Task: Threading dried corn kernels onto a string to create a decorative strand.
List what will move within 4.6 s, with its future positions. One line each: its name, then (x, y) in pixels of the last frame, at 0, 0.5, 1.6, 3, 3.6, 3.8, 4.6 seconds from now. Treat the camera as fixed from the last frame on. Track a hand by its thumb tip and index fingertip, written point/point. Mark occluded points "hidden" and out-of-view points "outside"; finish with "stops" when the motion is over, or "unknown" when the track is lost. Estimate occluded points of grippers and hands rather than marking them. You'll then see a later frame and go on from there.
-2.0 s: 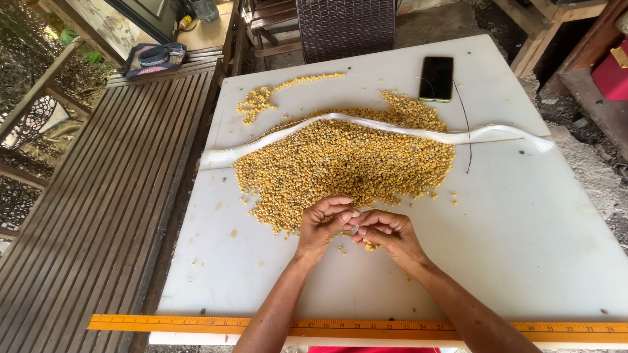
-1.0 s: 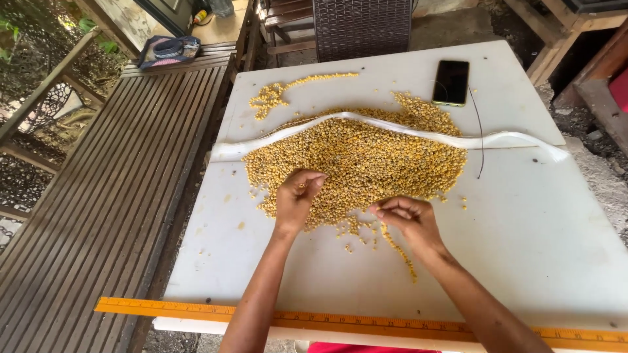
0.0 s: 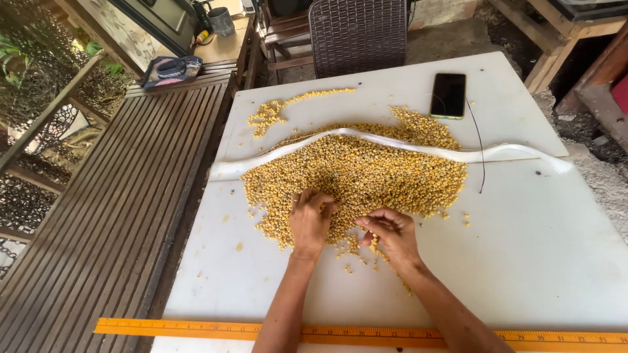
left hand: (332, 205)/(332, 204) (340, 208)/(334, 207) (357, 213)/(357, 198) (323, 199)/(323, 201) (326, 199)/(328, 192) (339, 191)/(340, 189) (339, 208)/(343, 205)

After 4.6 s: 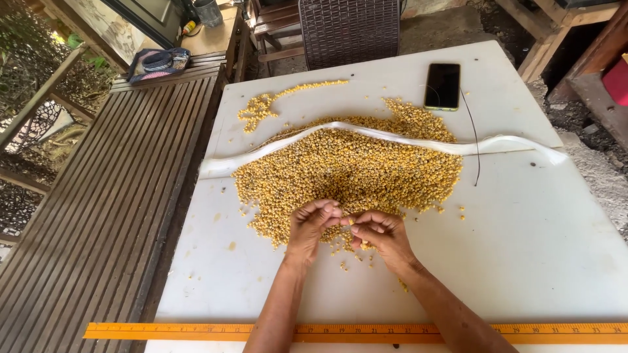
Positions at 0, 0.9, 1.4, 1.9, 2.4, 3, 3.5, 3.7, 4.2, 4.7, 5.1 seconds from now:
left hand: (332, 203)/(336, 200) (345, 213)/(345, 204) (304, 199)/(291, 186) (318, 185)/(324, 180) (335, 203)/(336, 201) (321, 193)/(316, 188) (340, 204)/(339, 197) (342, 203)/(342, 191) (350, 208)/(350, 196) (348, 207)/(348, 203) (322, 208)/(321, 206)
right hand: (351, 228)/(352, 225) (351, 227)/(352, 227) (357, 218)/(359, 215) (361, 214)/(362, 211) (360, 214)/(361, 211) (359, 214)/(360, 212) (350, 224)/(353, 223) (351, 224)/(352, 224) (353, 219)/(353, 218) (352, 223)/(349, 220) (356, 218)/(355, 216)

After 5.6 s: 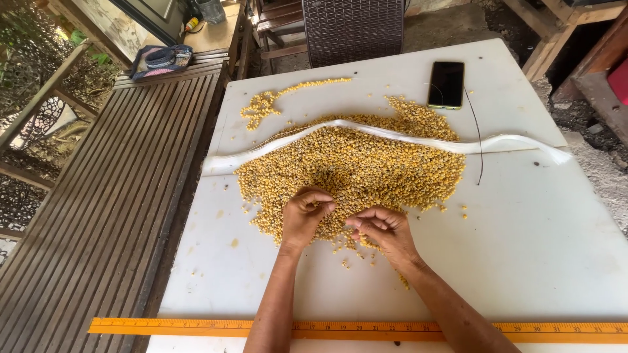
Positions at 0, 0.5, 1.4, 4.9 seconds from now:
string of threaded corn kernels: (369, 243) (366, 242) (380, 257) (306, 300)
left hand: (337, 204)/(334, 201) (348, 210)/(348, 204) (358, 211)/(358, 205) (326, 282)/(322, 256)
right hand: (354, 221)/(353, 218) (354, 226)/(354, 228) (352, 223)/(353, 222) outside

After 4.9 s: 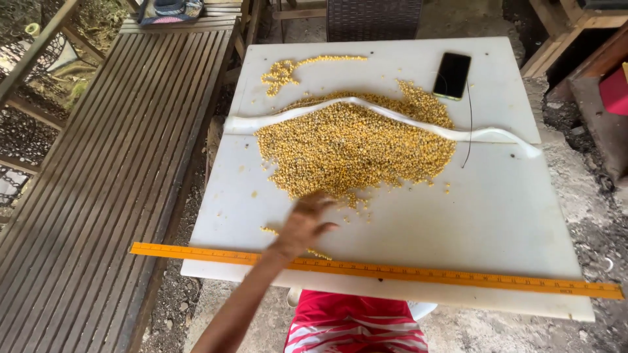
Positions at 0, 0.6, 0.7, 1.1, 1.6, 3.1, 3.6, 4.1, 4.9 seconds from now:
string of threaded corn kernels: (308, 250) (301, 253) (301, 248) (307, 247) (294, 237) (301, 242) (299, 240) (299, 239) (293, 239)
handful of loose corn kernels: hidden hidden hidden (299, 163) (349, 215) (354, 225) stops
left hand: (339, 229)/(337, 209) (335, 161)/(330, 158) (312, 154)/(295, 154) (308, 154)/(302, 166) (359, 213)/(352, 222) (368, 231)/(370, 232) (361, 254)/(367, 251) (364, 260)/(369, 256) (338, 221)/(343, 221)
right hand: (622, 329)/(600, 312) (451, 288)/(449, 279) (448, 284)/(447, 276) (431, 293)/(429, 287) (395, 268)/(392, 266) (393, 266)/(390, 268) (373, 283)/(371, 283) (371, 282)/(370, 282) (380, 276)/(375, 272)

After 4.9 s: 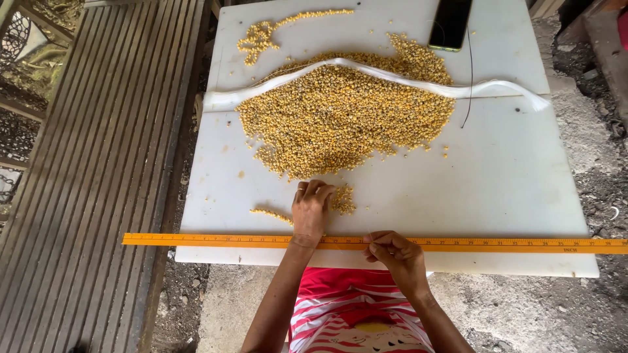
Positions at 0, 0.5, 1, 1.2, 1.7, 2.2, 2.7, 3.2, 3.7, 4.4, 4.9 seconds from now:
left hand: (329, 193)/(333, 192) (338, 188)/(338, 188) (320, 200)/(320, 191) (324, 219)/(327, 212) (346, 238)/(347, 228) (346, 239)/(345, 217) (348, 241)/(346, 224) (334, 210)/(330, 211) (345, 228)/(342, 214) (352, 235)/(350, 220) (343, 216)/(344, 215)
right hand: (373, 247)/(368, 243) (373, 243)/(369, 241) (366, 241)/(361, 238) (360, 245)/(354, 240) (356, 258)/(355, 256) (354, 258)/(354, 256) (355, 254)/(352, 251) (363, 249)/(361, 245) (359, 255)/(360, 254) (359, 256)/(358, 256) (368, 250)/(366, 250)

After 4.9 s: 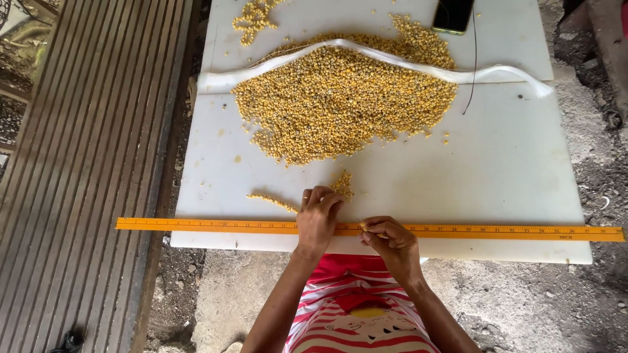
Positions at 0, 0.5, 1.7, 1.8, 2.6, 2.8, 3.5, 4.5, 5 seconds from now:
left hand: (340, 202)/(342, 200) (343, 198)/(342, 199) (347, 218)/(347, 201) (347, 220)/(348, 202) (349, 203)/(350, 202) (350, 201)/(350, 200) (352, 216)/(356, 212) (336, 188)/(339, 186) (334, 177)/(335, 180)
right hand: (365, 235)/(363, 235) (371, 234)/(369, 232) (359, 242)/(361, 243) (358, 242)/(360, 242) (374, 229)/(372, 226) (372, 231)/(370, 228) (362, 237)/(362, 236) (365, 229)/(360, 230) (370, 222)/(365, 223)

